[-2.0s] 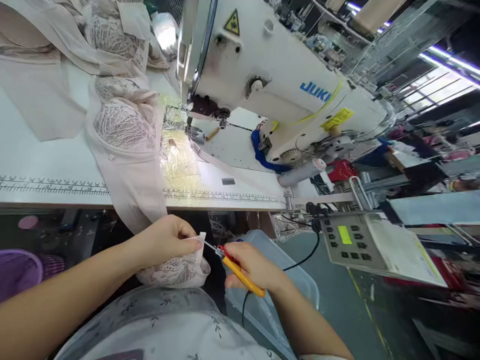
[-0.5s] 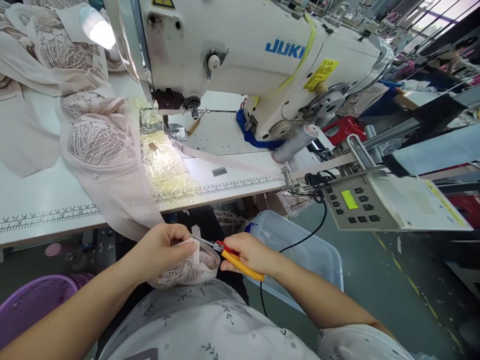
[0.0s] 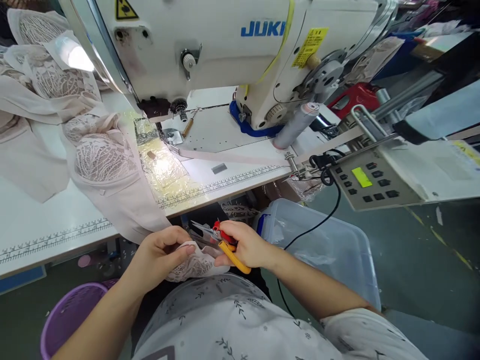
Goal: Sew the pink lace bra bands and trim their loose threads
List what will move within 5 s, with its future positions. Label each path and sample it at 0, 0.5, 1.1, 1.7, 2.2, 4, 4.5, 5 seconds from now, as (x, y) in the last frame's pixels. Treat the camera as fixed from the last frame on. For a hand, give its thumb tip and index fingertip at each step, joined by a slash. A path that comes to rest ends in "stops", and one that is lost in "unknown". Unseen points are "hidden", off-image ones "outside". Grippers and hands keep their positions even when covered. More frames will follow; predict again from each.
red and yellow scissors: (221, 242) (211, 237) (209, 233) (206, 245) (208, 246) (227, 282) (175, 312) (266, 230)
pink lace bra: (197, 263) (191, 265) (192, 261) (194, 263) (198, 263) (177, 284) outside (151, 305)
left hand: (194, 245)/(192, 254) (191, 249)/(191, 253) (182, 249)/(186, 254) (186, 252)/(185, 258) (183, 253)/(184, 260) outside/(138, 326) unknown
right hand: (210, 268)/(224, 247) (188, 262)/(201, 250) (193, 259)/(202, 250) (196, 260)/(208, 254) (193, 263)/(206, 252) (217, 294)/(221, 288) (173, 354)/(185, 317) (272, 236)/(276, 235)

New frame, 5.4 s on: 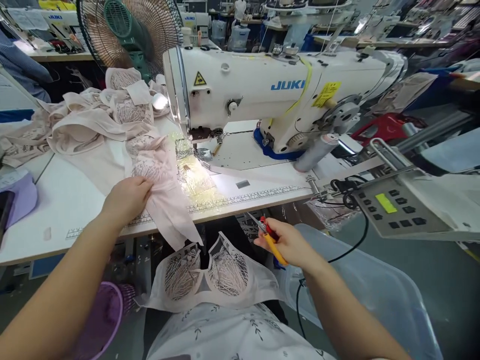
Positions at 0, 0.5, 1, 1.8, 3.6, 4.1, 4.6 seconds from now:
red and yellow scissors: (267, 235) (233, 218) (238, 212) (270, 242) (197, 277) (190, 270) (171, 235)
pink lace bra: (154, 175) (166, 201) (190, 227) (197, 229) (174, 277) (162, 313) (135, 313)
pink lace bra: (83, 138) (83, 138) (83, 138) (101, 184) (123, 199) stops
left hand: (151, 191)/(154, 188) (176, 238)/(182, 230) (178, 251)/(184, 219) (99, 176)/(93, 168) (125, 303)/(141, 278) unknown
right hand: (254, 240)/(268, 239) (222, 233)/(229, 225) (220, 233)/(226, 230) (249, 245)/(254, 244) (212, 282)/(211, 273) (205, 272)/(203, 270) (181, 242)/(188, 234)

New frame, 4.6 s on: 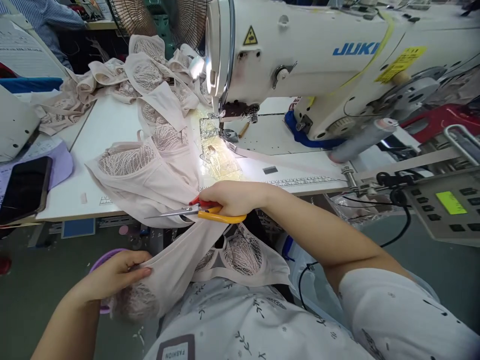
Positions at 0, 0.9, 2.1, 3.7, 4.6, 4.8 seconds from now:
red and yellow scissors: (199, 209) (173, 227) (228, 238) (260, 239) (296, 222) (284, 215)
pink lace bra: (165, 275) (191, 251) (201, 252) (253, 266) (215, 256) (221, 255)
left hand: (153, 269)/(150, 279) (184, 242)/(179, 247) (186, 236)/(185, 245) unknown
right hand: (209, 217)/(216, 210) (195, 230)/(197, 224) (222, 262)/(234, 246) (249, 257)/(255, 250) (284, 219)/(291, 223) (276, 221)/(275, 219)

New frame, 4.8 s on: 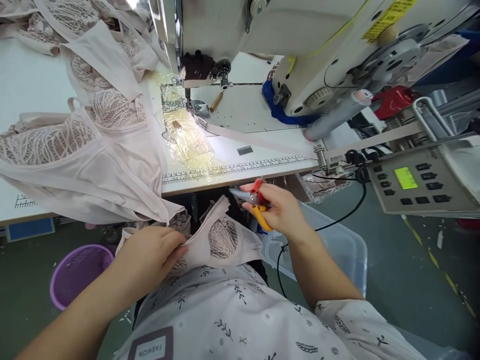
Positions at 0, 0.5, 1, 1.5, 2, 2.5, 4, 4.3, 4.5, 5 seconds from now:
red and yellow scissors: (253, 201) (211, 248) (223, 245) (263, 220) (255, 204) (245, 231) (247, 218) (220, 231) (205, 226) (230, 212)
pink lace bra: (187, 252) (183, 267) (168, 260) (215, 255) (220, 248) (212, 245) (205, 239) (174, 226) (150, 230) (131, 237)
left hand: (182, 244)/(178, 252) (164, 258)/(172, 259) (132, 254)/(142, 233) (205, 232)/(214, 201) (219, 227)/(219, 232) (219, 217)/(210, 229) (206, 209)/(201, 216) (160, 189)/(159, 192) (110, 181)/(109, 187) (57, 199)/(54, 200)
right hand: (245, 208)/(245, 206) (221, 252)/(223, 249) (228, 251)/(235, 250) (232, 236)/(230, 223) (224, 219)/(231, 216) (258, 260)/(245, 241) (235, 238)/(240, 228) (207, 249)/(214, 233) (203, 233)/(208, 230) (212, 217)/(226, 216)

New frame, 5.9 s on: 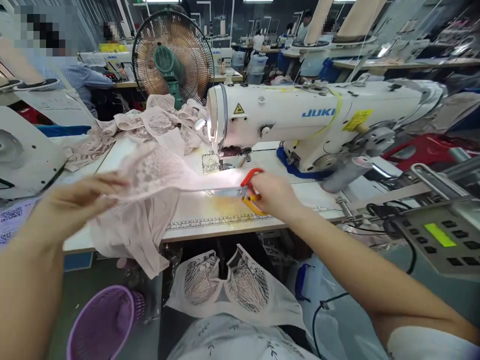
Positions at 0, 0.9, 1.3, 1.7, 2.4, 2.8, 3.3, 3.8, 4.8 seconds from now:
red and yellow scissors: (245, 191) (256, 212) (258, 207) (259, 207) (261, 198) (262, 197) (254, 191) (253, 189) (255, 195)
pink lace bra: (161, 175) (175, 193) (180, 194) (179, 194) (181, 193) (182, 193) (187, 189) (189, 190) (179, 191)
right hand: (250, 188)/(251, 191) (258, 212)/(267, 220) (261, 206)/(268, 214) (262, 209)/(269, 214) (260, 204)/(267, 205) (259, 201)/(263, 202) (264, 201)/(262, 198) (262, 202)/(263, 199) (259, 207)/(265, 204)

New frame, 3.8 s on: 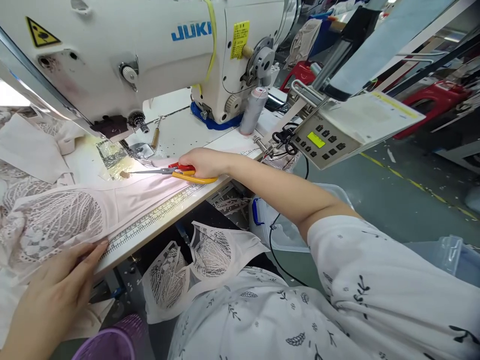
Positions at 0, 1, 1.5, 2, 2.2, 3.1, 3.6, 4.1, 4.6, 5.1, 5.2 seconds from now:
red and yellow scissors: (173, 171) (178, 176) (172, 172) (171, 174) (179, 176) (126, 271) (131, 271) (131, 272) (135, 267) (130, 270) (129, 270)
pink lace bra: (67, 220) (60, 226) (67, 220) (63, 218) (61, 224) (54, 238) (55, 242) (56, 245) (64, 243) (56, 243) (53, 245)
right hand: (188, 180)/(188, 176) (187, 186)/(192, 180) (184, 179)/(189, 175) (187, 179)/(188, 177) (185, 181)/(188, 182) (134, 257)/(133, 258) (134, 260)/(137, 261) (133, 262)/(138, 262) (136, 260)/(141, 260) (130, 265)/(139, 262) (129, 265)/(138, 262)

